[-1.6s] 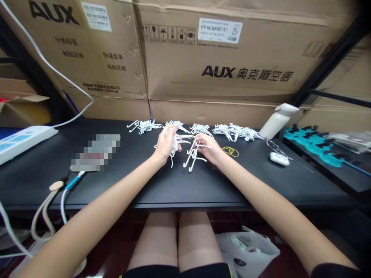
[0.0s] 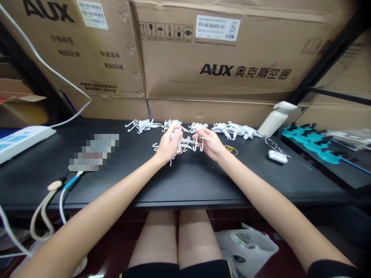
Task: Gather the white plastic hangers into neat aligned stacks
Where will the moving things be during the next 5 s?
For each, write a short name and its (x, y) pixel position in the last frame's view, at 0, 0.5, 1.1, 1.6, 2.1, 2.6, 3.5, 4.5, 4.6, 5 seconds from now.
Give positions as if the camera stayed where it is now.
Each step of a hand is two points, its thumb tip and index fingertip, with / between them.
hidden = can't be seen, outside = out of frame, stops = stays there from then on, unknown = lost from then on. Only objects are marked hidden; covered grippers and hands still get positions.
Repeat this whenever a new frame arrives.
bundle of white plastic hangers: (177, 144) (179, 147) (179, 147) (182, 150) stops
left hand: (183, 132)/(184, 131) (185, 132)/(188, 134) (186, 132)/(188, 135) (188, 136)/(190, 139) (186, 135)/(188, 136) (188, 135)/(189, 137) (187, 134)/(189, 137) (188, 135)/(189, 138) (188, 135)/(188, 138) (191, 136)/(189, 140)
right hand: (195, 129)/(196, 133) (196, 129)/(197, 134) (193, 129)/(197, 138) (188, 138)/(188, 143) (188, 135)/(191, 140) (190, 134)/(193, 139) (191, 131)/(191, 139) (188, 138)/(189, 139) (188, 137)/(191, 140) (188, 139)/(190, 144)

